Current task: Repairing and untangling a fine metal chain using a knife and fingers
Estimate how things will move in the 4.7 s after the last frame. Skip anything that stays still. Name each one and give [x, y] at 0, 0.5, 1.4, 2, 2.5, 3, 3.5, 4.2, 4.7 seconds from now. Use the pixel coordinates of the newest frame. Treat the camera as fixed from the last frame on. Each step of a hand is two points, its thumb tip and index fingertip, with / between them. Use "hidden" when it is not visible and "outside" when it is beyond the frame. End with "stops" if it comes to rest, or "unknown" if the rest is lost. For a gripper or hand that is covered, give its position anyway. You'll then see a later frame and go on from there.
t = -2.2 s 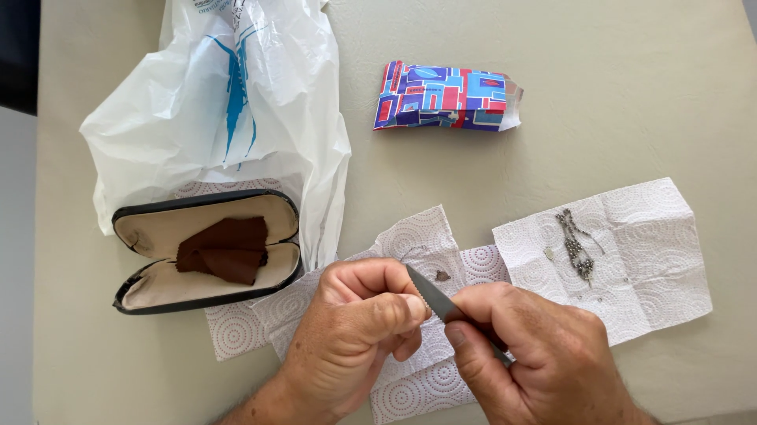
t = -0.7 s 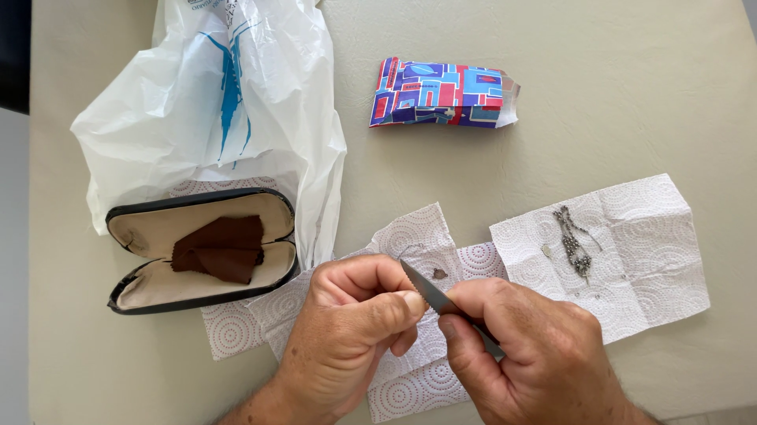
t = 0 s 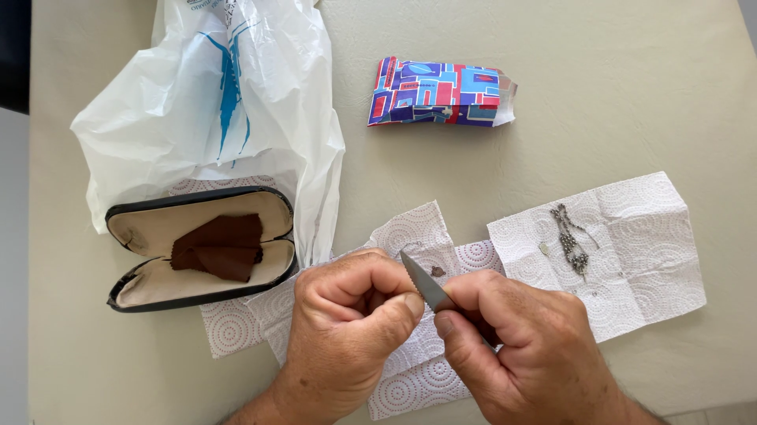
steel table knife: [436, 297] [433, 297] [429, 297] [458, 298] [493, 336] [498, 328] [545, 354] stops
tiny metal jump ring: hidden hidden hidden [425, 299] [429, 307] [427, 306] [425, 302] [409, 288] [403, 280]
left hand: [417, 302]/[415, 313] [413, 298]/[406, 318] [409, 288]/[400, 319] [420, 302]/[414, 313] [423, 307]/[418, 320] [423, 304]/[416, 317] [420, 302]/[414, 313] [404, 286]/[401, 301] [396, 279]/[393, 291]
right hand: [446, 317]/[436, 305] [440, 319]/[432, 312] [434, 321]/[426, 319] [469, 324]/[464, 316] [505, 346]/[510, 334] [510, 335]/[516, 314] [561, 246]/[546, 236] [552, 249]/[542, 253] [552, 244]/[547, 247]

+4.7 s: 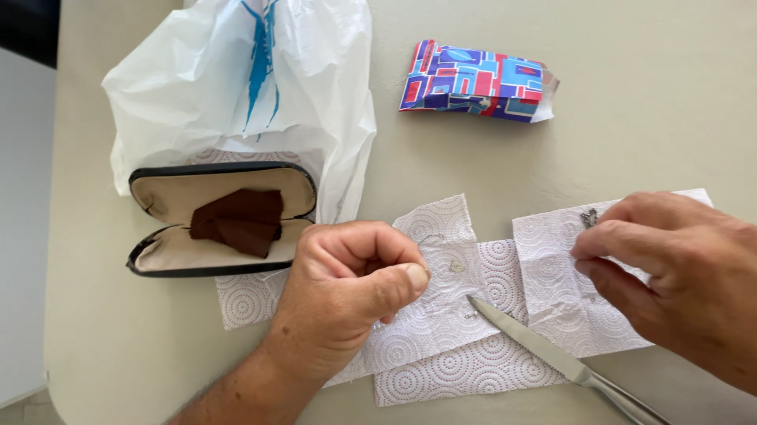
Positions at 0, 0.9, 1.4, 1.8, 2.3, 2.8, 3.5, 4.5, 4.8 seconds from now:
small silver pendant: hidden hidden hidden hidden [517, 287] [513, 293] [500, 303] stops
tiny metal jump ring: [429, 275] [502, 307] [486, 327] [482, 310] [479, 298] [470, 304] [474, 308] [478, 311] [481, 311]
left hand: [423, 273]/[417, 285] [494, 309]/[487, 322] [477, 337]/[474, 346] [494, 305]/[490, 314] [477, 296]/[471, 307] [466, 303]/[460, 308] [468, 307]/[464, 312] [473, 312]/[468, 319] [476, 311]/[469, 321]
right hand: [581, 252]/[575, 254] [558, 255]/[554, 260] [548, 244]/[548, 241] [539, 260]/[522, 248] [519, 294]/[516, 270] [519, 301]/[522, 290] [501, 317]/[512, 303] [499, 319]/[508, 306] [500, 309]/[500, 299]

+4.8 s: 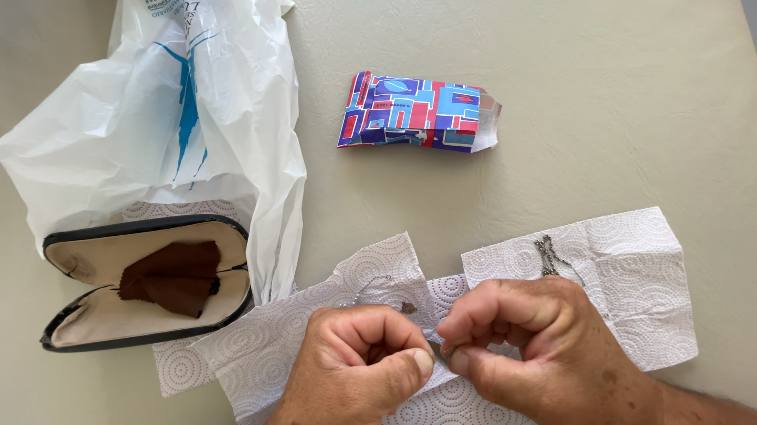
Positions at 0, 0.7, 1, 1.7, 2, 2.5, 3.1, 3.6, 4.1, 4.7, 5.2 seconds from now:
small silver pendant: [446, 351] [438, 347] [438, 344] [437, 342] [436, 338] [431, 332] [428, 331] [429, 333] [428, 336] hidden hidden
tiny metal jump ring: [434, 359] [433, 352] [432, 348] [432, 344] [430, 340] [427, 333] [425, 332] [426, 335] [424, 334] hidden hidden
left hand: [428, 359]/[421, 371] [427, 354]/[423, 363] [424, 352]/[423, 362] [426, 345]/[419, 361] [425, 341]/[420, 356] [422, 335]/[422, 347] [422, 335]/[421, 344] [424, 337]/[420, 347] [423, 335]/[419, 346] [420, 336]/[417, 350] [430, 340]/[419, 361]
right hand: [452, 357]/[449, 347] [440, 353]/[448, 346] [439, 355]/[443, 347] [435, 351]/[441, 343] [435, 346]/[439, 341] [432, 334]/[440, 335] [427, 331]/[436, 334] [429, 337]/[437, 334] [434, 343]/[440, 341] [434, 343]/[432, 341] [435, 338]/[440, 339]

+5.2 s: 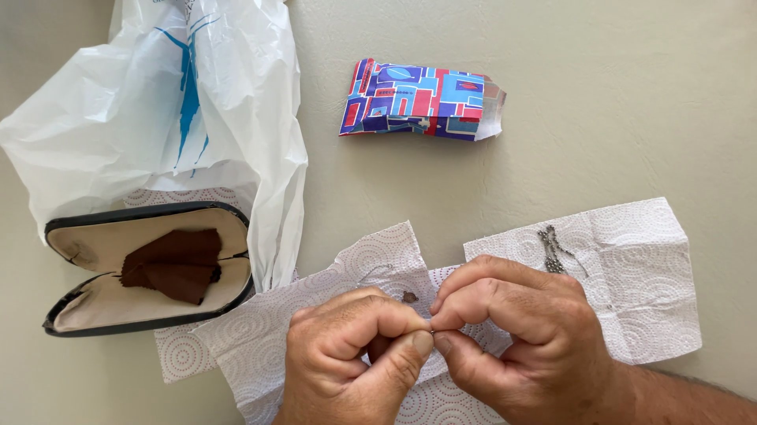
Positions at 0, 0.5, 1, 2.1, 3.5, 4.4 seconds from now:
left hand: [431, 328]/[420, 349] [435, 326]/[429, 341] [439, 334]/[439, 330] [444, 350]/[424, 351] [419, 349]/[418, 351] [436, 356]/[419, 359]
right hand: [437, 326]/[442, 326] [445, 314]/[451, 331] [452, 311]/[459, 335] [443, 326]/[451, 345] [469, 315]/[481, 327] [443, 344]/[449, 355]

